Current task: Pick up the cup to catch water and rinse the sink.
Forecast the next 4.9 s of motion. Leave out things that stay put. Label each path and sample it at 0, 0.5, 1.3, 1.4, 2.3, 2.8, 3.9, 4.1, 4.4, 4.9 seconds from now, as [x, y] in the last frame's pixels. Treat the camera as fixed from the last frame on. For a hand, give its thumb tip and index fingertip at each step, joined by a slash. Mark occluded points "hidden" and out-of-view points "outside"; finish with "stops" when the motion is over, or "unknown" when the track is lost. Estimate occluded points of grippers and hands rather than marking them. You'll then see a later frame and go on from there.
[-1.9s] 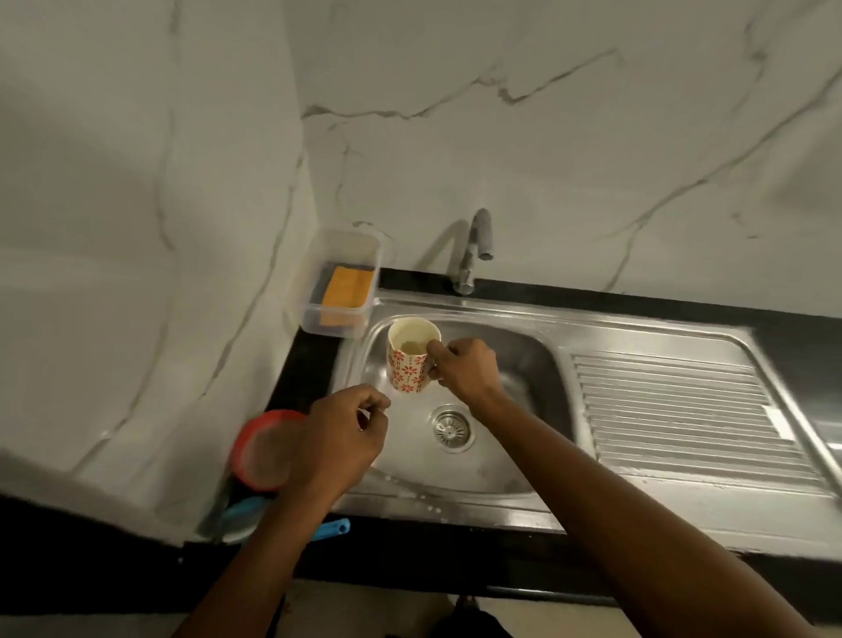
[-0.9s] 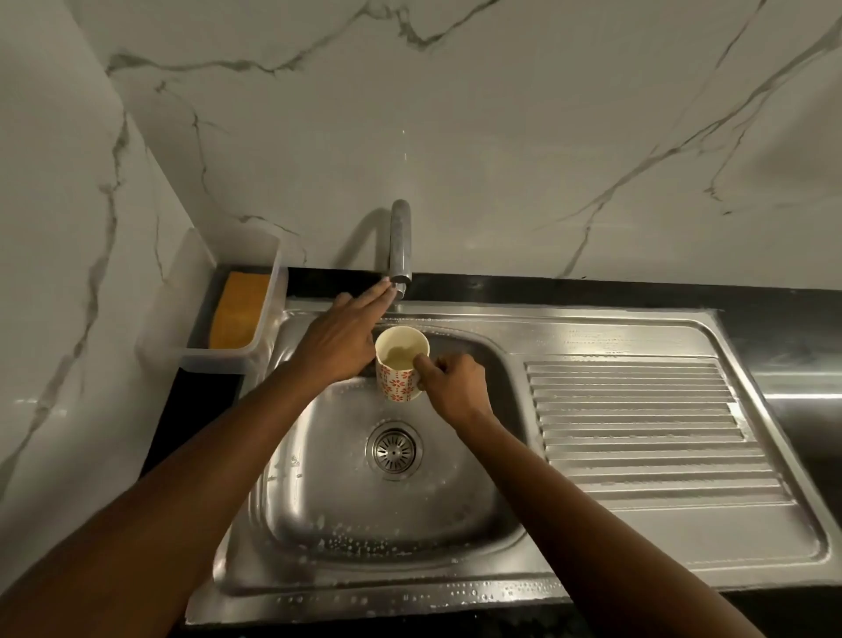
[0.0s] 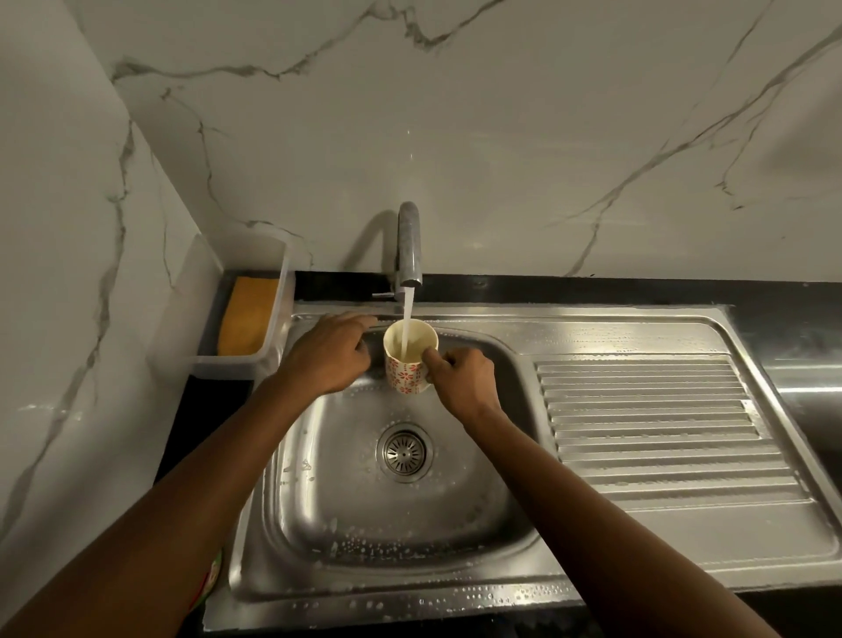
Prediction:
cream mug with red flowers: [409, 355] [410, 351] [409, 350] [409, 350] [407, 349] [406, 348] [344, 489] [297, 530] [333, 518] [292, 543]
left hand: [360, 343]/[372, 314] [364, 361]/[371, 342] [370, 368]/[378, 353] [370, 370]/[378, 356] [370, 373]/[380, 361] [371, 372]/[381, 362] [312, 603]/[268, 551] [306, 590]/[248, 558] [338, 583]/[287, 545] [325, 587]/[272, 549]
right hand: [429, 351]/[437, 382] [429, 345]/[438, 377] [429, 342]/[435, 372] [430, 342]/[435, 372] [427, 340]/[435, 373] [428, 339]/[434, 372] [354, 470]/[387, 485] [307, 508]/[346, 507] [336, 492]/[373, 499] [298, 523]/[331, 516]

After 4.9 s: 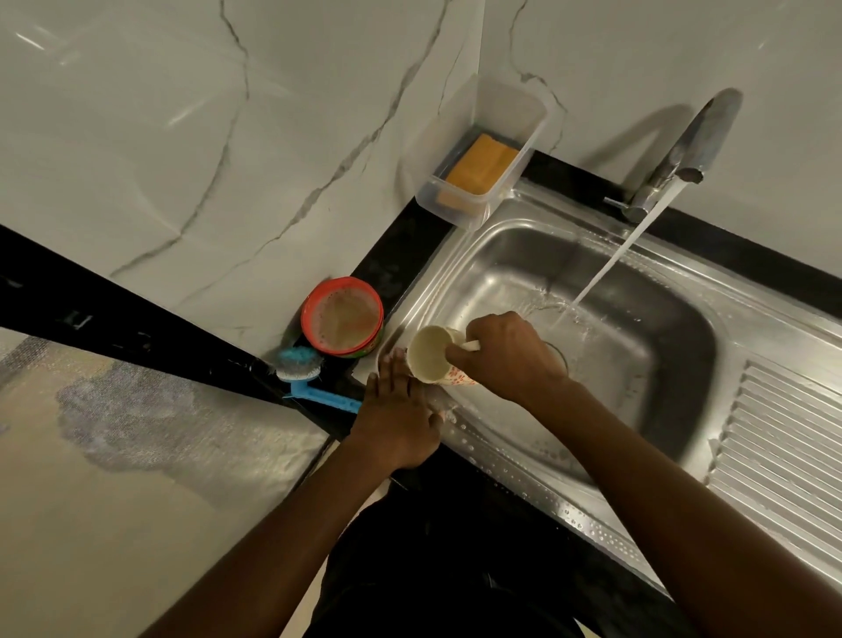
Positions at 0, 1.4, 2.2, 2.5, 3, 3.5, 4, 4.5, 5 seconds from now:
cream mug with red flowers: [438, 357] [487, 287] [530, 291] [509, 297] [577, 344] [647, 280] [667, 317] [683, 327] [799, 303]
left hand: [438, 409]/[413, 359] [451, 306]/[468, 251] [464, 291]/[486, 244] [466, 289]/[489, 243] [511, 292]/[539, 253] [568, 271]/[617, 235] [565, 272]/[622, 255] [531, 288]/[565, 253] [687, 332]/[705, 290]
right hand: [450, 345]/[475, 358] [494, 269]/[514, 301] [545, 288]/[542, 309] [532, 288]/[527, 308] [602, 346]/[592, 372] [668, 263]/[671, 284] [691, 301]/[692, 318] [710, 317]/[701, 334] [821, 292]/[825, 313]

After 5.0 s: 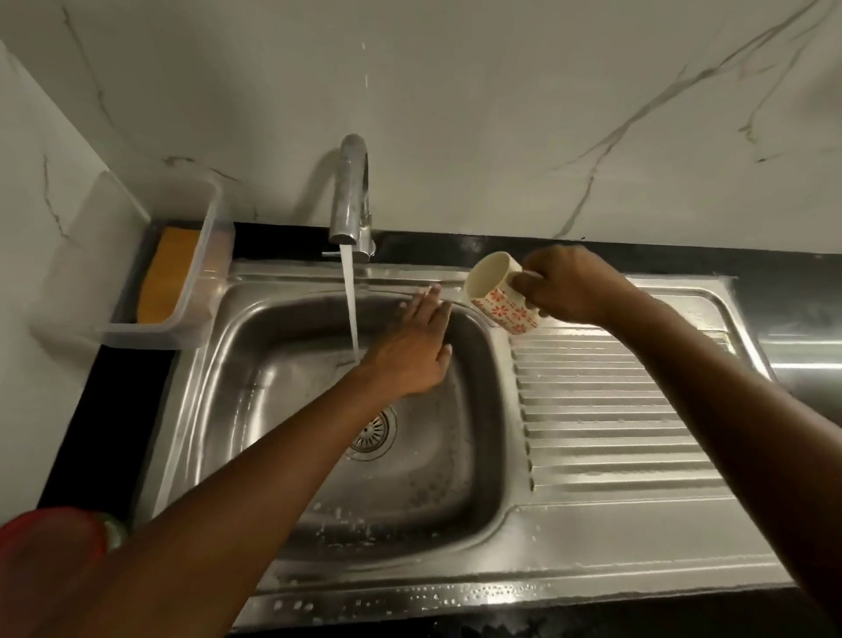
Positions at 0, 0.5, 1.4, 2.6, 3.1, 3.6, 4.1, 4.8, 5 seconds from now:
cream mug with red flowers: [503, 292] [543, 285] [595, 312] [582, 541] [546, 632] [556, 636] [523, 493] [371, 341] [361, 339]
left hand: [451, 344]/[446, 297] [476, 340]/[470, 289] [537, 364]/[533, 322] [504, 573]/[516, 505] outside/[470, 576] outside/[438, 563] [414, 546]/[404, 525] [299, 501]/[311, 485] [294, 507]/[305, 488]
right hand: [511, 276]/[521, 292] [542, 268]/[549, 263] [598, 298]/[607, 296] [593, 534]/[601, 520] [547, 635]/[571, 601] outside/[584, 617] [549, 493]/[574, 513] [395, 351]/[383, 364] [388, 345]/[377, 359]

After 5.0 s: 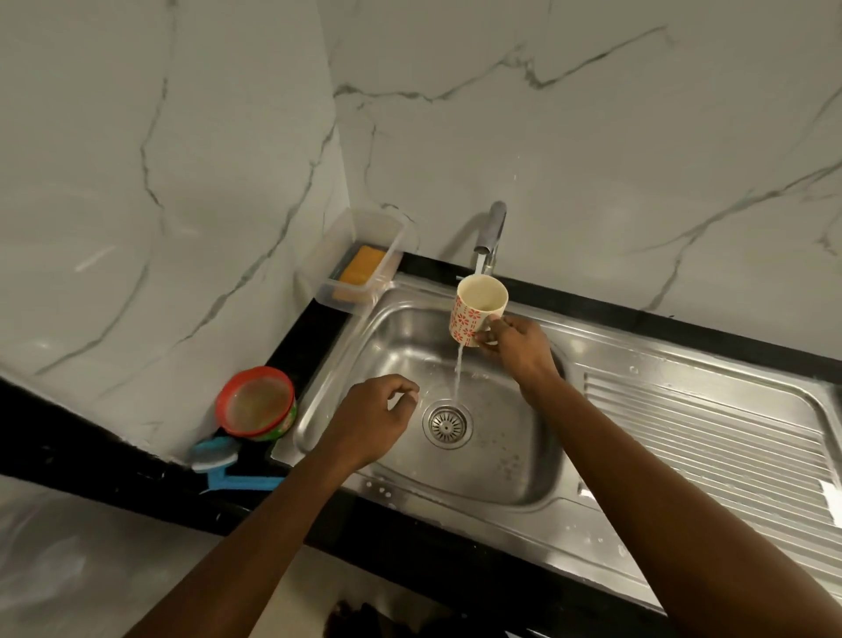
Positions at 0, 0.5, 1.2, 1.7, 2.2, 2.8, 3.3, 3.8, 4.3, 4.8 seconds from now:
cream mug with red flowers: [478, 310] [473, 303] [476, 299] [476, 297] [473, 295] [477, 293] [479, 299] [450, 414] [387, 440] [409, 443]
left hand: [413, 392]/[419, 389] [413, 385]/[420, 382] [420, 373]/[424, 370] [421, 369]/[427, 365] [416, 366]/[424, 363] [419, 364]/[425, 360] [403, 373]/[419, 367] [340, 496]/[353, 457] [376, 498]/[347, 458] [394, 514]/[386, 462]
right hand: [493, 320]/[484, 324] [489, 313]/[480, 317] [491, 308]/[485, 307] [491, 305]/[484, 307] [489, 302]/[483, 306] [493, 299]/[485, 304] [496, 308]/[487, 310] [476, 417]/[475, 437] [407, 431]/[428, 445] [424, 431]/[436, 439]

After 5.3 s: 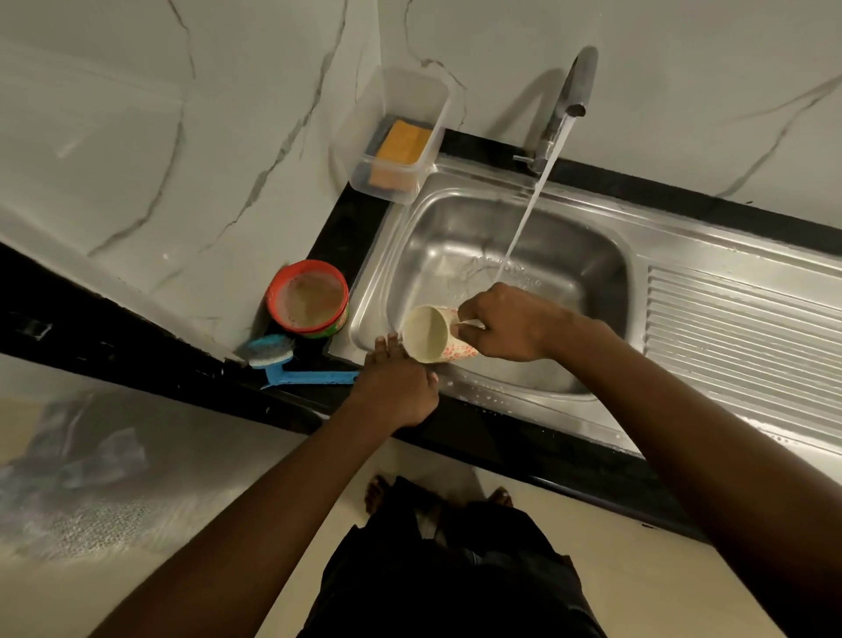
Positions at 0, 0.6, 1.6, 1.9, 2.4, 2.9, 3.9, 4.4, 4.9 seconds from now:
cream mug with red flowers: [437, 334] [551, 369] [656, 422] [717, 434] [796, 461] outside outside outside outside
left hand: [431, 374]/[408, 339] [489, 426]/[467, 372] [571, 459]/[551, 398] [622, 469]/[608, 413] [680, 487]/[676, 432] [700, 492]/[694, 431] [741, 499]/[727, 437] [812, 532]/[802, 471] outside
right hand: [455, 323]/[466, 331] [566, 359]/[572, 363] [676, 413]/[698, 429] [755, 431]/[768, 462] [813, 454]/[836, 476] outside outside outside outside

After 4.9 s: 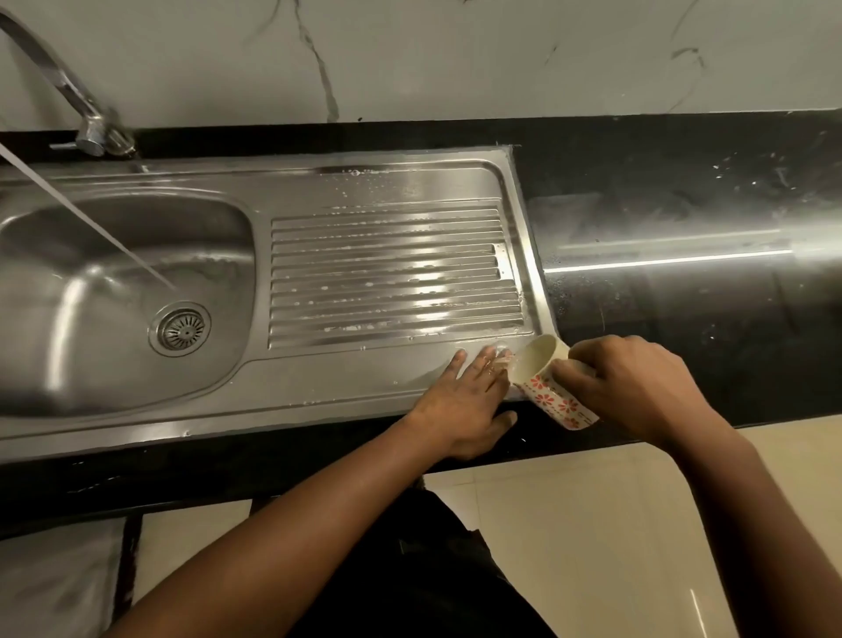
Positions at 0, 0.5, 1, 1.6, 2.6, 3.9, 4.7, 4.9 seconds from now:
cream mug with red flowers: [553, 380] [569, 354] [528, 336] [396, 311] [287, 354] outside outside outside
left hand: [513, 414]/[508, 363] [531, 369]/[526, 325] [466, 359]/[450, 314] [396, 357]/[378, 316] [287, 395]/[296, 366] outside outside outside
right hand: [551, 358]/[573, 386] [575, 324]/[582, 351] [538, 311]/[550, 340] [390, 311]/[422, 318] [281, 347]/[317, 340] [0, 183]/[18, 193] outside/[12, 176] [6, 168]/[15, 178]

